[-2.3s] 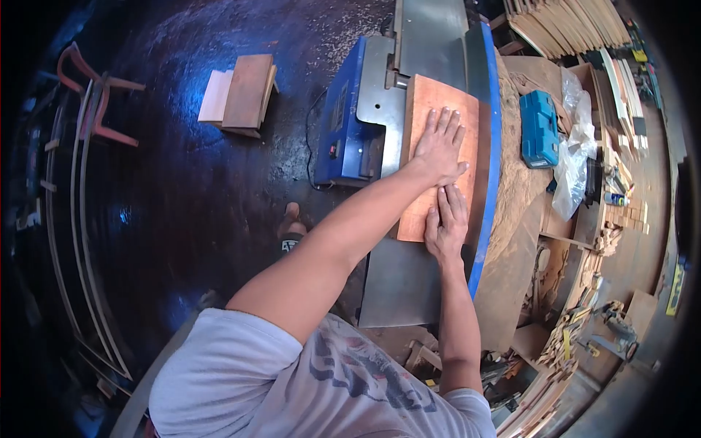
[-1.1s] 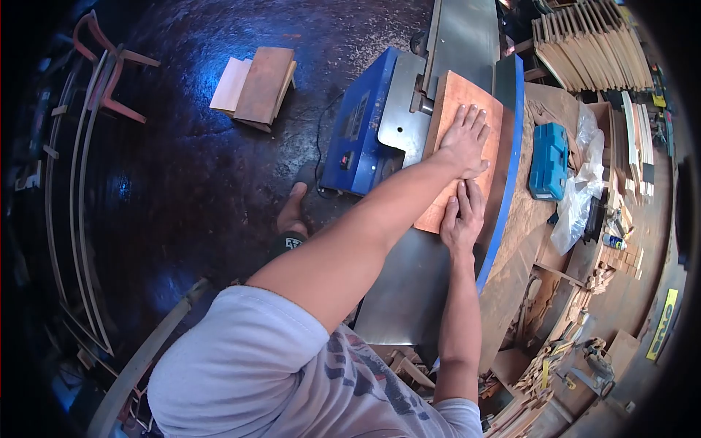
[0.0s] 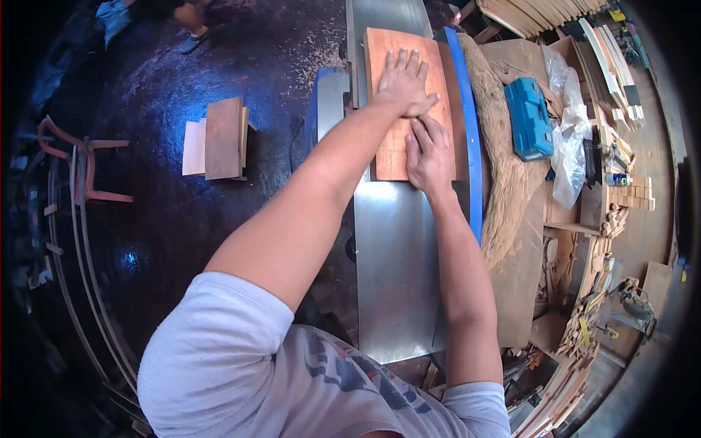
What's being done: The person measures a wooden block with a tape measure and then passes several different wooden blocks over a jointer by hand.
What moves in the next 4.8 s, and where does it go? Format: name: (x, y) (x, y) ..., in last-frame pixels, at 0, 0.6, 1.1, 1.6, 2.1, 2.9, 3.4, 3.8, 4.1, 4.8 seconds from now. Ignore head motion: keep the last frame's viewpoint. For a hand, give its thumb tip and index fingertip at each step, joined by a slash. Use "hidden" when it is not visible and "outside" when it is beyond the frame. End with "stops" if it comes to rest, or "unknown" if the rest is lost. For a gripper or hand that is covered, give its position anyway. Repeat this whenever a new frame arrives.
pale planed wooden board: (412, 101) (407, 76) (402, 63) (396, 38) (348, 20) (205, 316) (293, 363) (331, 390) (380, 333) (408, 299)
left hand: (436, 95)/(422, 59) (432, 68)/(418, 36) (429, 55)/(415, 27) (414, 23)/(398, 1) (326, 4)/(307, 22) (240, 320)/(298, 364) (274, 371)/(325, 391) (295, 379)/(314, 408) (333, 321)/(349, 336) (415, 332)/(416, 293)
right hand: (412, 137)/(415, 120) (406, 104)/(410, 88) (404, 87)/(408, 72) (400, 53)/(402, 41) (337, 74)/(335, 50) (384, 377)/(385, 367) (397, 403)/(420, 395) (391, 407)/(408, 376) (397, 378)/(394, 369) (405, 338)/(428, 331)

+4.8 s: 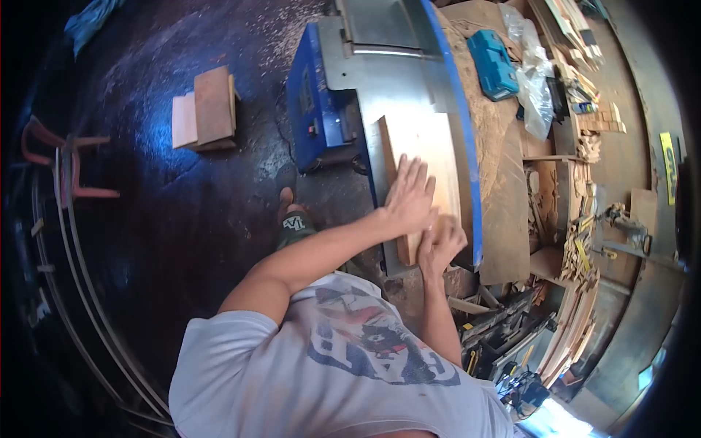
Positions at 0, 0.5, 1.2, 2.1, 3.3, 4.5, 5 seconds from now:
pale planed wooden board: (422, 184) (419, 145) (412, 105) (405, 67) (387, 3) outside (403, 167)
left hand: (437, 211)/(429, 175) (438, 127)/(425, 91) (428, 86)/(414, 54) (419, 50)/(404, 21) unknown
right hand: (427, 230)/(446, 218) (414, 197)/(416, 175) (412, 148)/(410, 129) (403, 99)/(401, 82) (378, 26)/(380, 10) (414, 86)/(404, 83) (387, 269)/(430, 225)

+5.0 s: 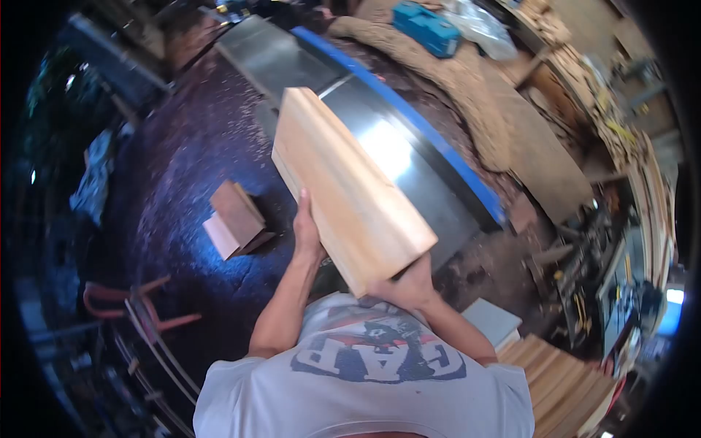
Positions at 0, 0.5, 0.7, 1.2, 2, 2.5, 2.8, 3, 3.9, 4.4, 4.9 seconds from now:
pale planed wooden board: (348, 192) (409, 188) (403, 192) (374, 150) (352, 126) (344, 117) (337, 111) (331, 105) (303, 85) (294, 74) (288, 68)
left hand: (301, 188)/(326, 184) (388, 207)/(368, 198) (417, 180)/(395, 155) (383, 124)/(351, 106) unknown
right hand: (366, 279)/(399, 222) (457, 226)/(478, 211) (431, 234)/(431, 215) (400, 185)/(391, 166) (375, 157)/(366, 142) (364, 146)/(356, 131) (356, 140)/(348, 125) (349, 134)/(341, 119) (318, 105)/(311, 92) (302, 93)/(296, 80) (294, 85)/(287, 74)

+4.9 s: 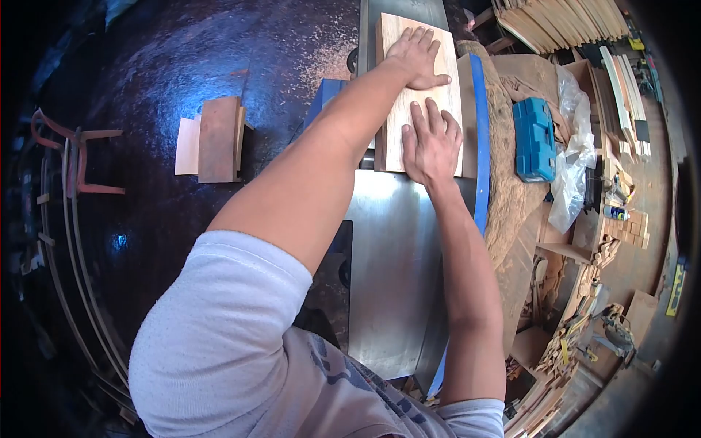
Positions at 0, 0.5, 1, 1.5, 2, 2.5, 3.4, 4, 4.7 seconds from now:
pale planed wooden board: (419, 91) (420, 75) (383, 26) (285, 33) (257, 210) (401, 353) (407, 296) (415, 258) (414, 252)
left hand: (448, 79)/(434, 38) (446, 61)/(432, 26) (373, 4)/(350, 21) (261, 20)/(264, 26) (203, 227)/(233, 186) (387, 361)/(380, 343) (437, 286)/(430, 240) (443, 247)/(432, 195) unknown
right hand: (408, 129)/(415, 103) (408, 108)/(414, 85) (362, 45)/(370, 35) (519, 417)/(521, 409) (399, 397)/(414, 390) (404, 395)/(406, 379) (392, 339)/(401, 325) (397, 310)/(406, 294) (399, 303)/(408, 285)

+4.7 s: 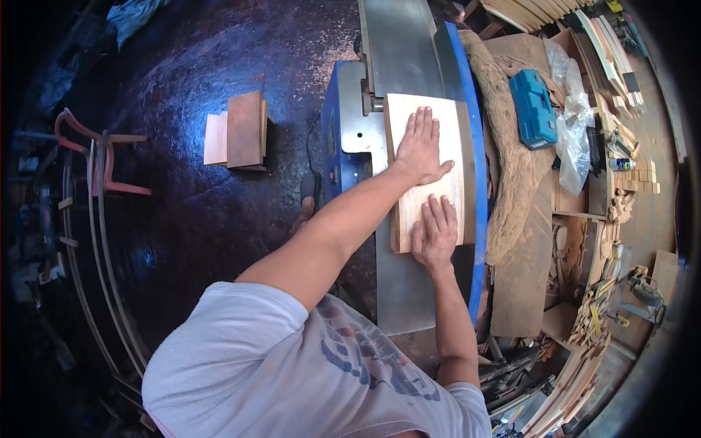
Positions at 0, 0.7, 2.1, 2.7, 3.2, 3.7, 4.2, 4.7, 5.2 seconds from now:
pale planed wooden board: (426, 172) (426, 152) (419, 98) (416, 78) (413, 62) (414, 58) (411, 43) (372, 10) (194, 82)
right hand: (420, 224)/(426, 203) (418, 204)/(425, 183) (414, 139)/(418, 120) (405, 108)/(414, 86) (402, 90)/(411, 68) (400, 80)/(410, 59) (397, 62)/(406, 42) (338, 27)/(343, 19) (373, 229)/(374, 216)

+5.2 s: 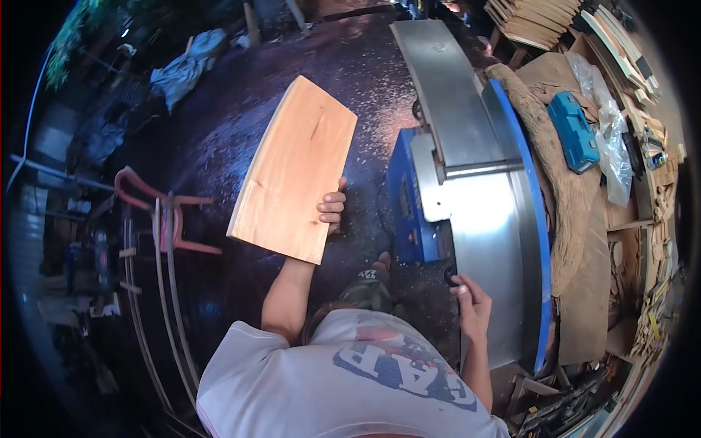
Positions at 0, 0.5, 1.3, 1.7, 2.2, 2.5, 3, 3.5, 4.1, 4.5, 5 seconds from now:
pale planed wooden board: (296, 170) (258, 272) (292, 205) (309, 194) (314, 198) stops
rough orange-brown wooden board: hidden hidden hidden hidden outside outside outside outside outside (445, 416) (499, 370)
left hand: (312, 179)/(346, 180) (281, 272)/(313, 277) (288, 208)/(282, 213) (300, 204)/(289, 212) (293, 265)/(286, 268) (325, 269)/(313, 272) (347, 309)/(348, 295) (376, 368)/(384, 353) outside (391, 411)/(426, 378) (455, 393)/(462, 359)
right hand: (462, 285)/(460, 274) (409, 346)/(408, 330) (370, 315)/(377, 317) (371, 321)/(380, 325) (362, 429)/(366, 433) outside outside outside outside/(383, 437) outside/(432, 435) (487, 410)/(520, 396)

